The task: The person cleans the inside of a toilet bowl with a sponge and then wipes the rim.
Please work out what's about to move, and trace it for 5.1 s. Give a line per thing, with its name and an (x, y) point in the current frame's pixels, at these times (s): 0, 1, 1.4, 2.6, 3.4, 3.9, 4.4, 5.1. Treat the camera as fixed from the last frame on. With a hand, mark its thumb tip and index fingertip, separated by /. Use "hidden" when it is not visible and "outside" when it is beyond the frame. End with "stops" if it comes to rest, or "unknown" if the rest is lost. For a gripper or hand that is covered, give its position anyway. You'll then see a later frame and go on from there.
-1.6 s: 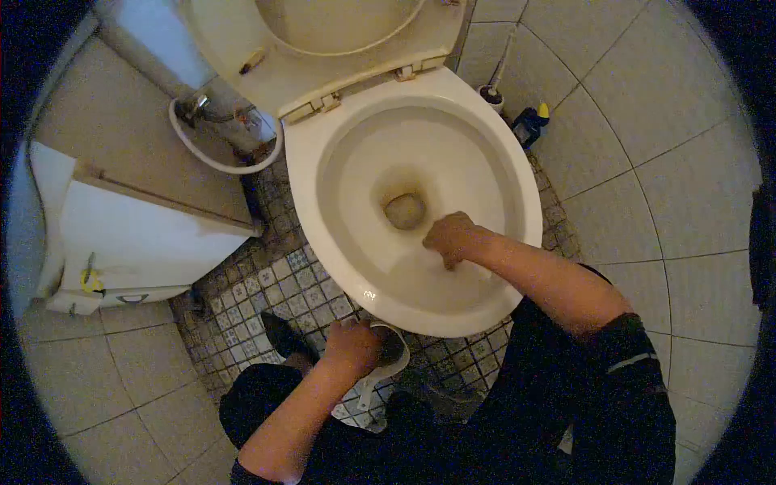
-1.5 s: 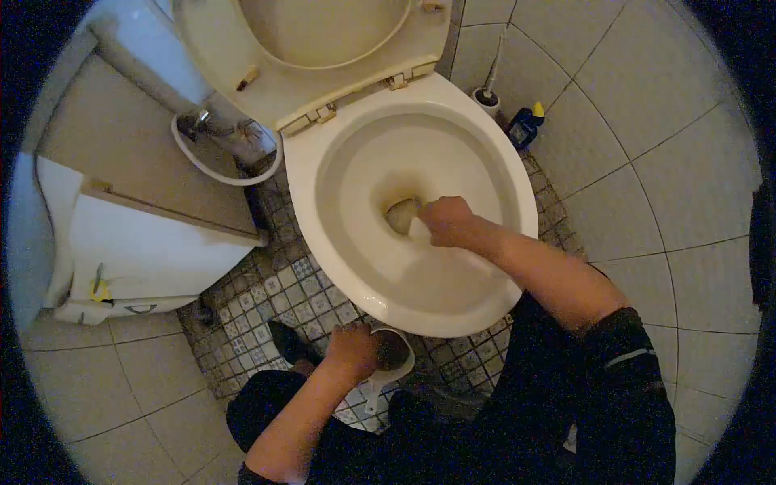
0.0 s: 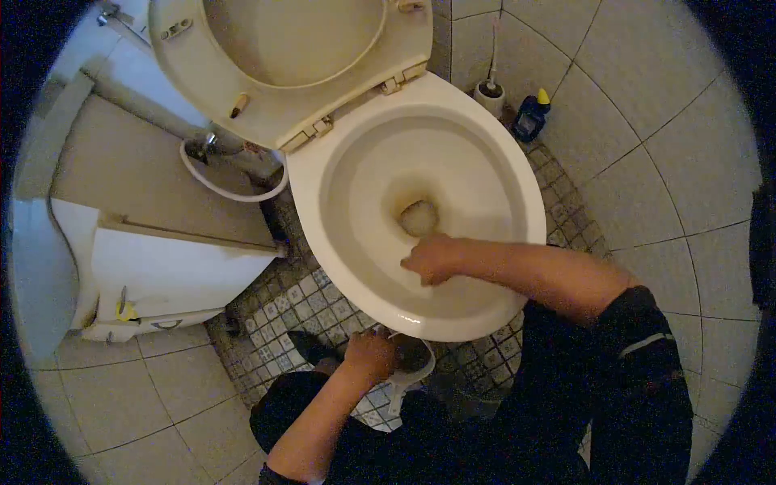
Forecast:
white sponge: (412, 269) (405, 261) (403, 259) hidden (388, 249) (369, 227) (376, 221) (369, 209)
left hand: (399, 353)/(392, 334) (394, 350)/(393, 333) (393, 351)/(390, 334) (389, 359)/(385, 353) (389, 360)/(379, 353) (385, 357)/(386, 345) stops
right hand: (427, 272)/(419, 262) (416, 266)/(415, 249) (412, 266)/(413, 246) (390, 250)/(388, 224) (382, 258)/(378, 238) (375, 241)/(382, 218) (367, 230)/(372, 206) (359, 217)/(370, 201)

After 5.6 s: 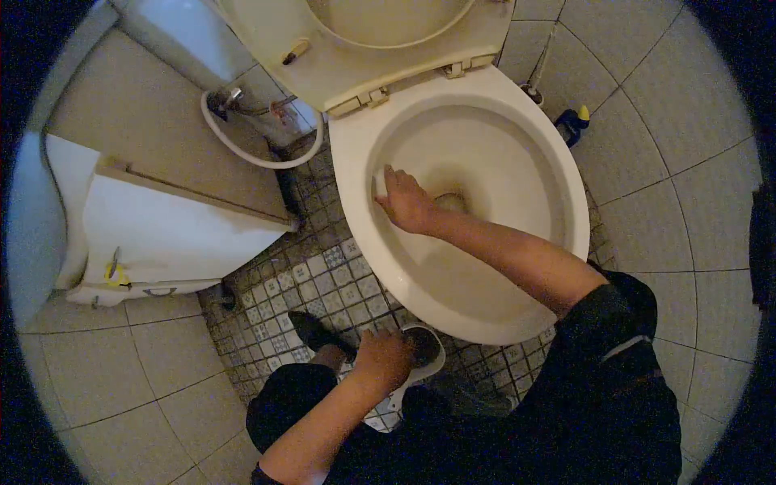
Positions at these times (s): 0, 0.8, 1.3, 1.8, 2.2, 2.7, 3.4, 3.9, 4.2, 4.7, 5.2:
white sponge: (383, 183) (399, 183) (389, 182) (413, 211) (526, 220) (563, 155) (502, 230) (505, 228) (499, 234) (491, 242) (471, 252)
right hand: (383, 196)/(395, 169) (404, 194)/(400, 165) (396, 190)/(394, 160) (422, 219)/(413, 194) (528, 252)/(528, 210) (557, 162)/(566, 145) (512, 238)/(507, 214) (515, 253)/(511, 223) (507, 258)/(506, 231) (504, 262)/(504, 238) (489, 258)/(488, 236)

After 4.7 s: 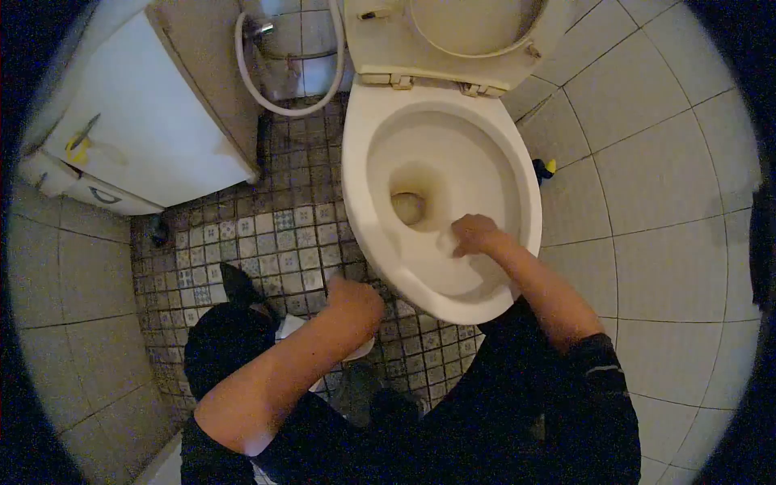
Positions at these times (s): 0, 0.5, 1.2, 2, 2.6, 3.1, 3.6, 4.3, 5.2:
white sponge: (449, 240) (428, 244) (451, 234) (434, 258) (436, 257) (466, 244) (458, 266) (472, 252) (459, 246)
right hand: (457, 260)/(461, 240) (444, 253)/(447, 234) (456, 256)/(456, 235) (453, 272)/(455, 250) (457, 270)/(459, 248) (480, 264)/(474, 248) (480, 280)/(470, 267) (491, 274)/(480, 259) (475, 276)/(464, 258)

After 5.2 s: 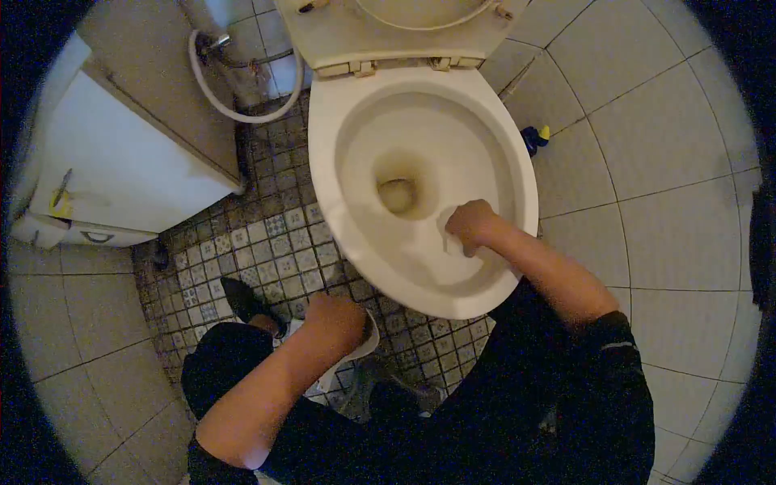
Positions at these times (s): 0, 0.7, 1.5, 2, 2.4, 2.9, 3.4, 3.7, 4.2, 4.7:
white sponge: (451, 233) (431, 223) (480, 219) (469, 208) (482, 211) (486, 202) (489, 193) (491, 192) (478, 206) (488, 216)
left hand: (354, 324)/(348, 322) (370, 325)/(356, 315) (485, 236)/(465, 208) (476, 211)/(456, 192) (478, 205)/(456, 193) (485, 197)/(461, 188) (489, 200)/(470, 191) (485, 206)/(468, 191) (485, 210)/(465, 198) (491, 221)/(472, 210)
right hand: (472, 263)/(459, 244) (447, 251)/(436, 216) (587, 195)/(563, 189) (584, 160)/(571, 160) (572, 154)/(561, 156) (565, 151)/(555, 153) (565, 152)/(553, 153) (566, 152)/(555, 154) (561, 149)/(551, 149) (557, 150)/(547, 151)

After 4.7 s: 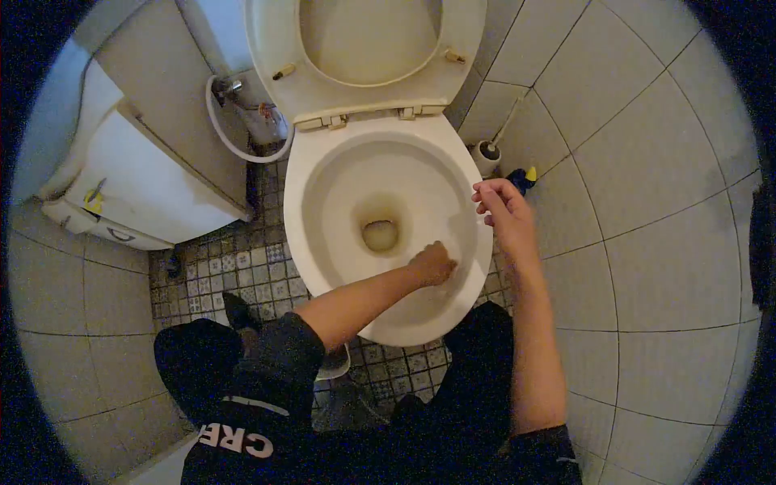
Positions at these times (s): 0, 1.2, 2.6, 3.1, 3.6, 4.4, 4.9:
white sponge: (451, 256) (434, 240) (431, 218) (444, 207) (445, 186) (450, 205) (415, 199)
left hand: (452, 261)/(436, 250) (439, 249)/(424, 236) (443, 219)/(428, 207) (439, 216)/(427, 204) (446, 203)/(434, 187) (446, 209)/(437, 194) (421, 206)/(405, 198)

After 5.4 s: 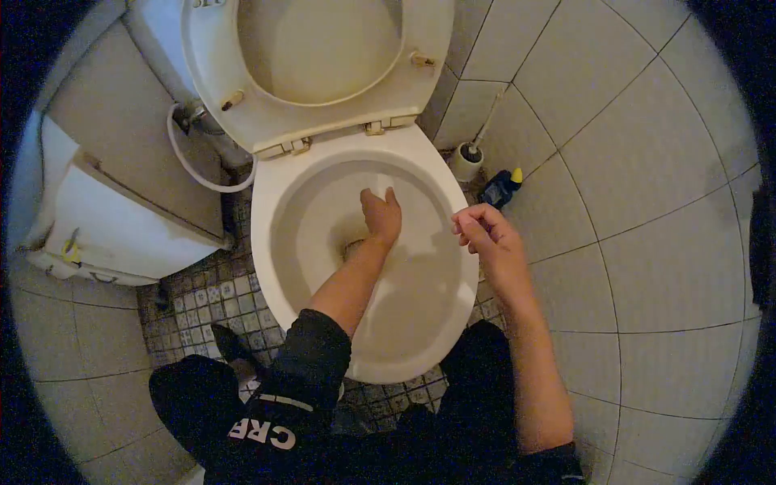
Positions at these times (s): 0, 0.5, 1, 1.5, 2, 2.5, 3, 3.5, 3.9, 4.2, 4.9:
white sponge: (380, 194) (384, 196) (389, 205) (406, 186) (396, 202) (394, 207) (407, 221) (394, 237) (256, 385) (183, 473) outside
left hand: (387, 187)/(367, 189) (395, 200)/(372, 189) (395, 211)/(375, 197) (409, 195)/(390, 178) (405, 204)/(388, 189) (403, 208)/(385, 191) (406, 230)/(396, 207) (403, 248)/(377, 222) (263, 392)/(230, 371) (189, 479)/(170, 464) outside
right hand: (465, 216)/(459, 221) (460, 219)/(456, 221) (456, 218)/(453, 220) (456, 225)/(453, 226) (458, 224)/(454, 226) (459, 221)/(455, 223) (456, 218)/(453, 221) (466, 225)/(464, 225) (327, 344)/(325, 331) (169, 454)/(166, 444) outside

